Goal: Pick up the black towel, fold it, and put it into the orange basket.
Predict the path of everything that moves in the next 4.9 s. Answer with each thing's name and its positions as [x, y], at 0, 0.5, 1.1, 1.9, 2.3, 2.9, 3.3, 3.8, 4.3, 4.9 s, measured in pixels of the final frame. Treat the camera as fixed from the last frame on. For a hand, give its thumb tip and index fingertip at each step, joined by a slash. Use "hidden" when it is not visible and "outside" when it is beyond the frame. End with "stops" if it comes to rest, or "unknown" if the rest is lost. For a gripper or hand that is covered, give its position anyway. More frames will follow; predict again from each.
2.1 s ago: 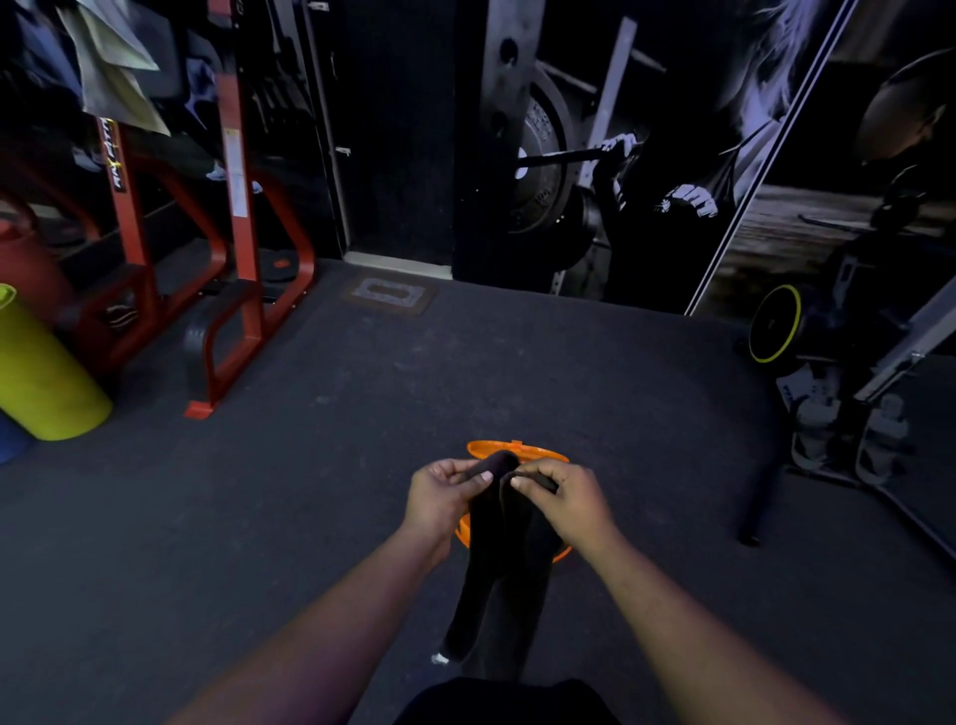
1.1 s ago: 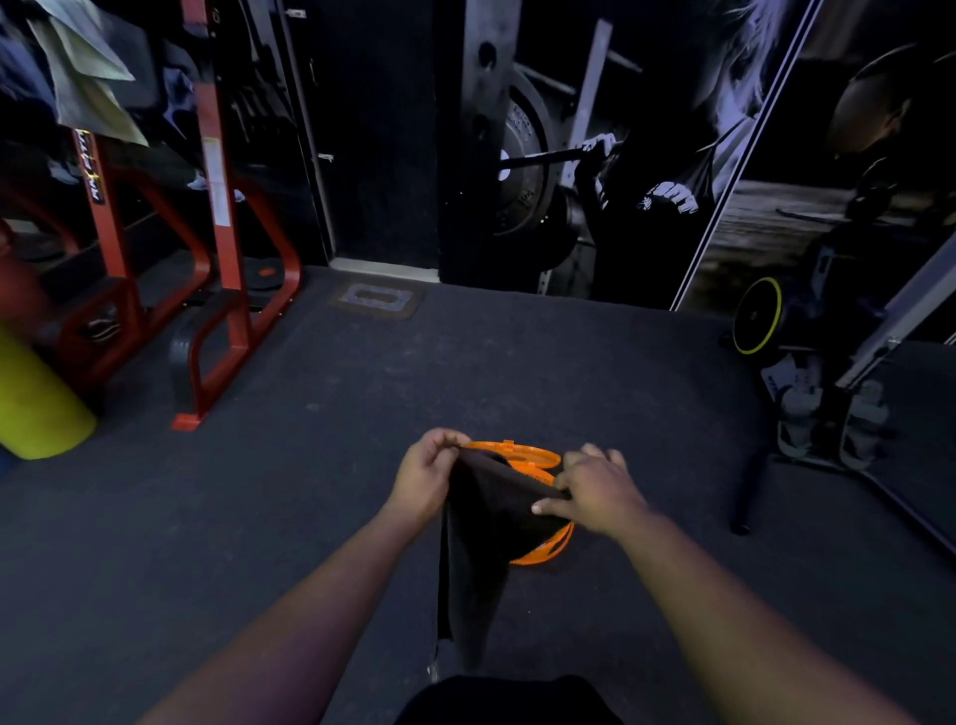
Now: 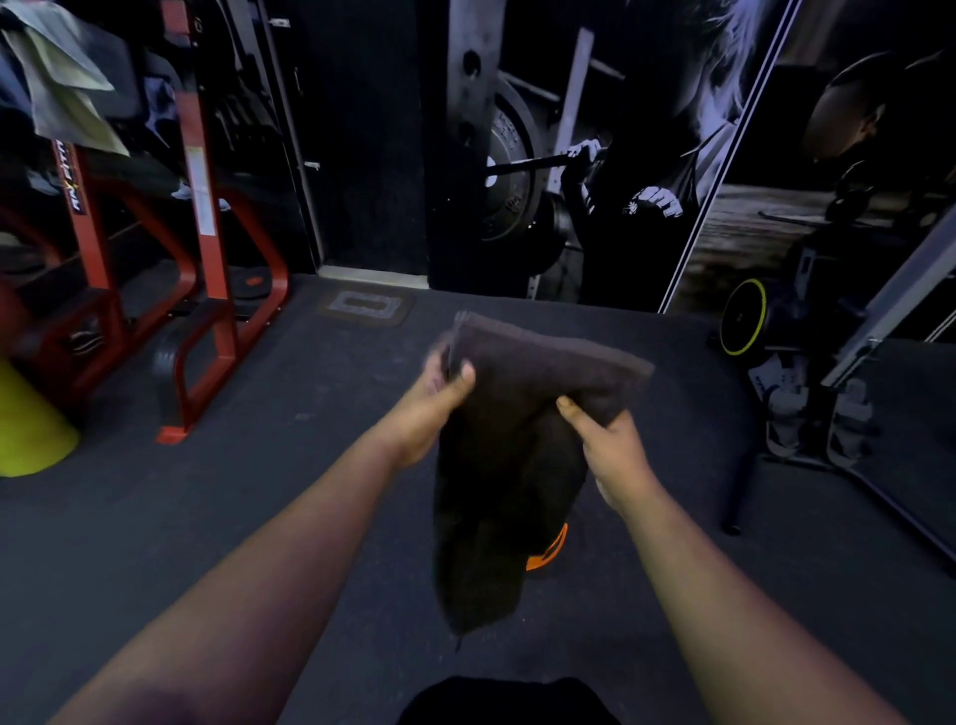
black towel: [512, 456] [527, 497] [513, 467] [507, 497] [508, 477] [502, 466] [498, 500] [502, 494] [493, 481] [519, 440]
left hand: [477, 356]/[474, 353] [480, 408]/[485, 392] [480, 378]/[490, 376] [460, 386]/[473, 392] [462, 385]/[452, 392] [447, 399]/[436, 360] [436, 406]/[423, 384] [445, 405]/[428, 368] [441, 414]/[443, 380] [451, 328]/[454, 324]
right hand: [559, 407]/[561, 392] [569, 375]/[565, 371] [582, 412]/[564, 414] [555, 430]/[558, 426] [574, 405]/[593, 414] [588, 422]/[596, 386] [591, 454]/[601, 404] [576, 467]/[591, 415] [572, 452]/[576, 431] [572, 424]/[582, 401]

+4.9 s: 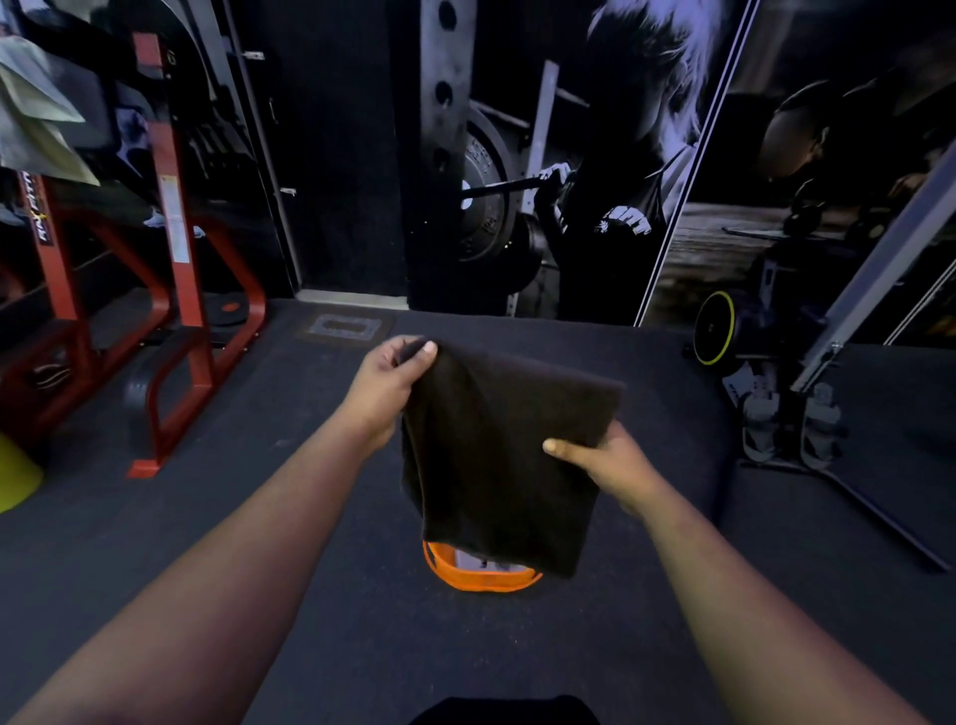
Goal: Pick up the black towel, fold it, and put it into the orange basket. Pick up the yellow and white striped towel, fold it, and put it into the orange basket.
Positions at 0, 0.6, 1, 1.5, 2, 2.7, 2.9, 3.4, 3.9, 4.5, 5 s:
black towel: [502, 456] [476, 506] [453, 526] [462, 530] [494, 509] [492, 530] [489, 549] [486, 551] [483, 521] [483, 521] hidden
left hand: [430, 348]/[433, 345] [425, 447]/[430, 441] [404, 450]/[368, 446] [412, 533]/[419, 500] [452, 503]/[465, 484] [451, 577]/[460, 568] [468, 567]/[471, 543] [479, 573]/[471, 548] [484, 524]/[456, 522] [439, 531]/[382, 555] outside
right hand: [552, 437]/[560, 415] [541, 454]/[537, 456] [527, 473]/[547, 464] [504, 542]/[508, 513] [536, 507]/[525, 491] [521, 522]/[515, 526] [509, 571]/[507, 559] [499, 570]/[506, 546] [496, 522]/[508, 512] [438, 521]/[426, 496] outside

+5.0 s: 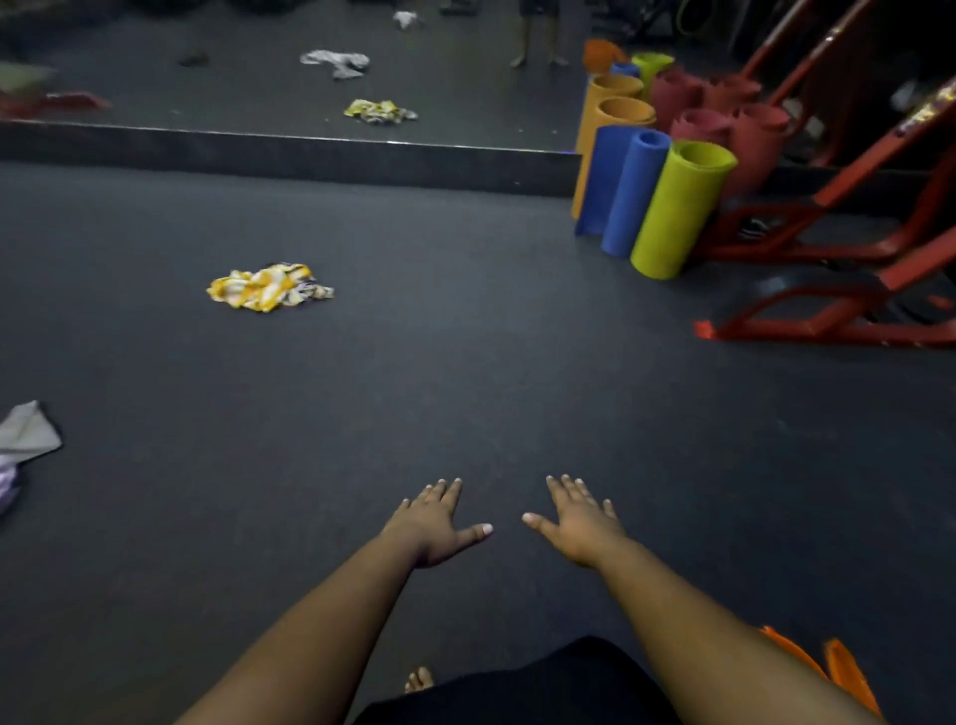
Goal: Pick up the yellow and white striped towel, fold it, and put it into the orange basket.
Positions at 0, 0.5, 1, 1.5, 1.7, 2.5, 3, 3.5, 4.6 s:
yellow and white striped towel: [260, 287] [260, 287] [260, 287] [260, 287] [260, 287] [260, 287] [260, 287] [260, 288] [232, 187]
left hand: [483, 524]/[448, 472] [279, 415]/[255, 397] [218, 305]/[196, 306] [170, 243]/[157, 244] [171, 217]/[160, 222] [191, 178]/[195, 205] [237, 231]/[237, 255] [257, 255]/[255, 272] [200, 146]/[232, 159]
right hand: [518, 510]/[547, 471] [321, 402]/[353, 373] [248, 299]/[274, 283] [200, 230]/[227, 223] [197, 211]/[224, 206] [225, 190]/[246, 195] [282, 251]/[289, 253] [296, 266]/[300, 270] [240, 161]/[246, 169]

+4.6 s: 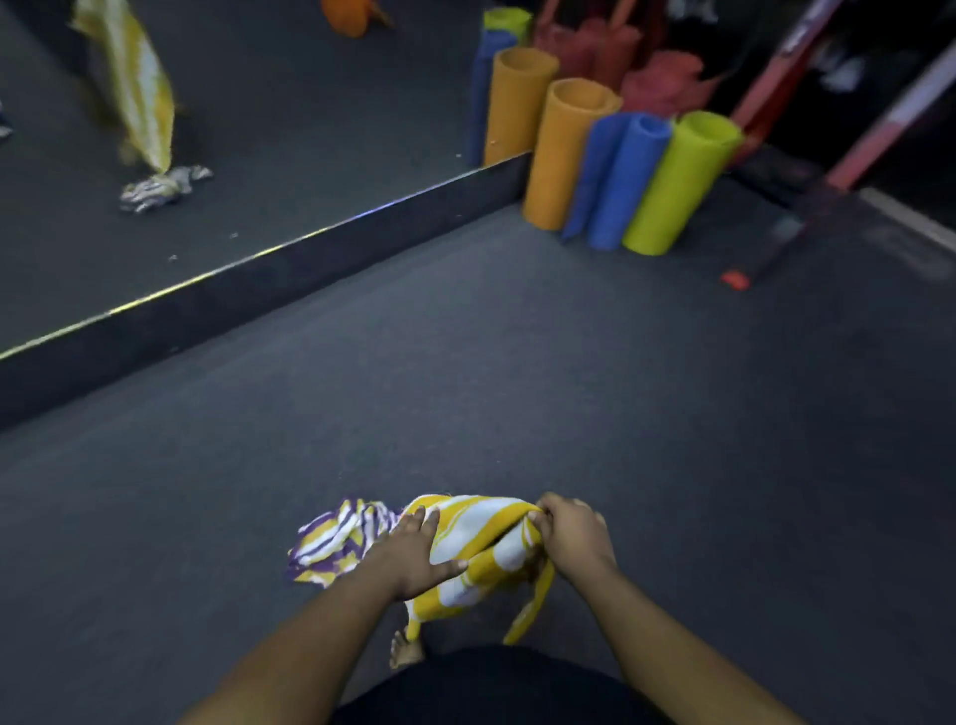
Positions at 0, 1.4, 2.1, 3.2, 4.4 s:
yellow and white striped towel: [475, 550] outside outside outside outside
left hand: [485, 561]/[443, 505] outside outside outside outside
right hand: [541, 512]/[549, 513] outside outside outside outside

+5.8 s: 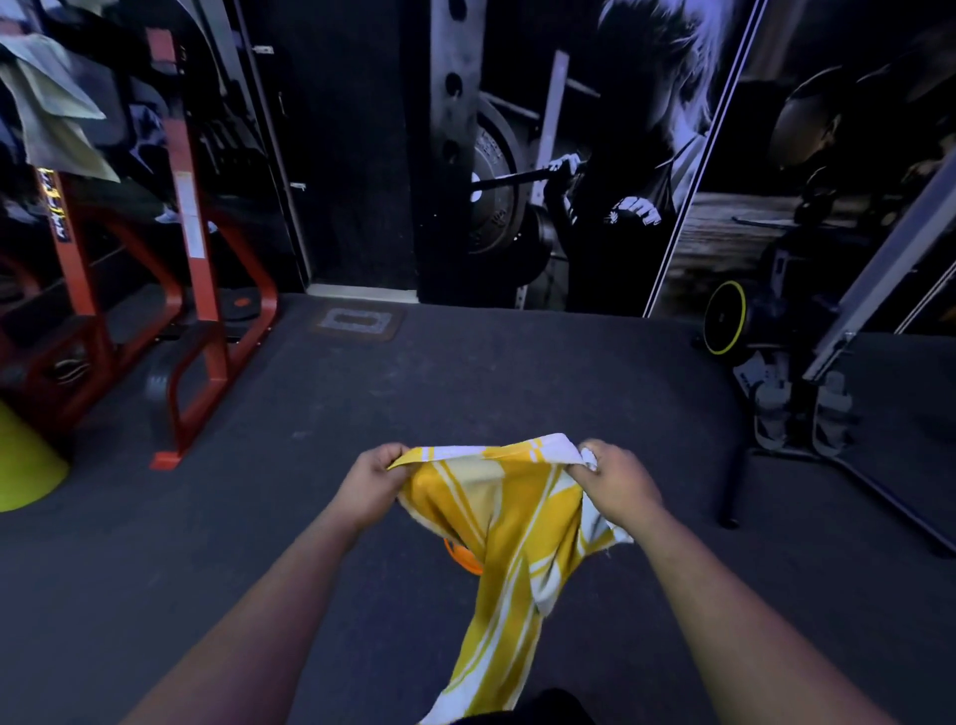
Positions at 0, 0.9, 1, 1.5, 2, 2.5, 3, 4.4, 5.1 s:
yellow and white striped towel: [511, 538] [499, 481] [493, 488] [486, 544] [490, 570] [493, 591] [459, 547] [514, 481] [493, 546]
left hand: [419, 464]/[419, 472] [329, 371]/[329, 401] [329, 387]/[333, 412] [458, 427]/[456, 447] [472, 459]/[484, 467] [493, 482]/[494, 477] [393, 428]/[397, 432] [514, 384]/[520, 366] [483, 561]/[469, 529]
right hand: [568, 457]/[591, 473] [677, 419]/[693, 439] [655, 432]/[657, 438] [551, 481]/[549, 452] [507, 466]/[515, 464] [500, 459]/[511, 464] [560, 509]/[579, 501] [566, 459]/[577, 404] [530, 420]/[518, 421]

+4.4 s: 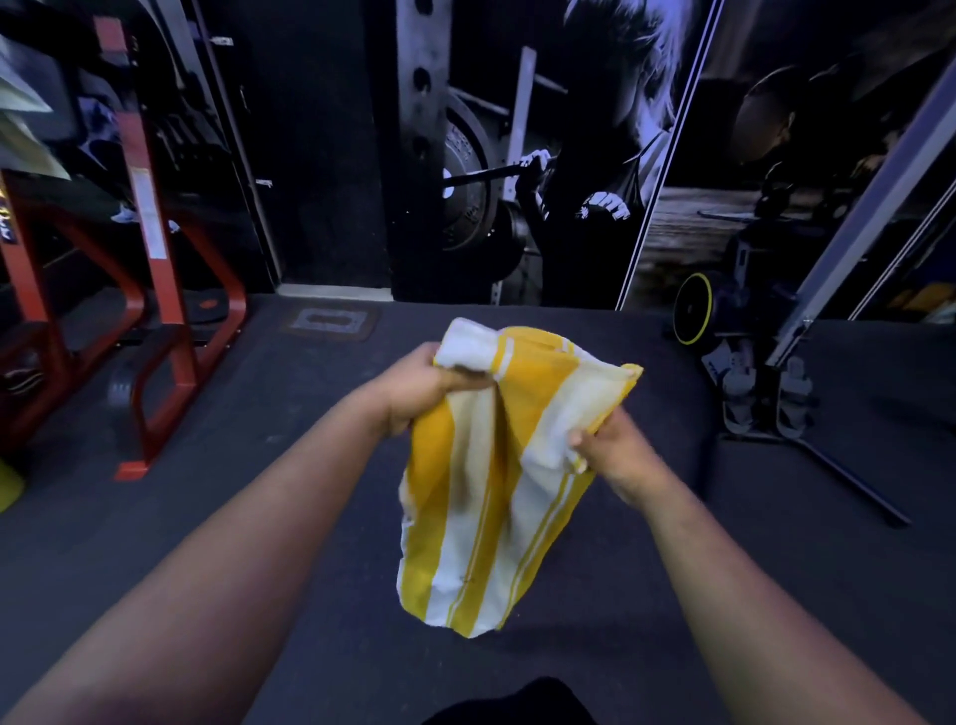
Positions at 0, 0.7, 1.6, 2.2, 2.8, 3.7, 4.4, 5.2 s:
yellow and white striped towel: [493, 471] [474, 536] [468, 525] [483, 495] [457, 531] [441, 502] [465, 515] [465, 448]
left hand: [490, 375]/[496, 357] [465, 552]/[450, 522] [375, 447]/[370, 463] [402, 385]/[411, 388] [377, 402]/[371, 416] [386, 416]/[388, 424] [384, 444]/[375, 404] [376, 338]/[364, 328]
right hand: [543, 446]/[552, 393] [507, 411]/[496, 413] [549, 432]/[550, 448] [569, 430]/[547, 462] [554, 430]/[553, 430] [550, 463]/[546, 453] [568, 448]/[572, 414] [549, 434]/[553, 417]

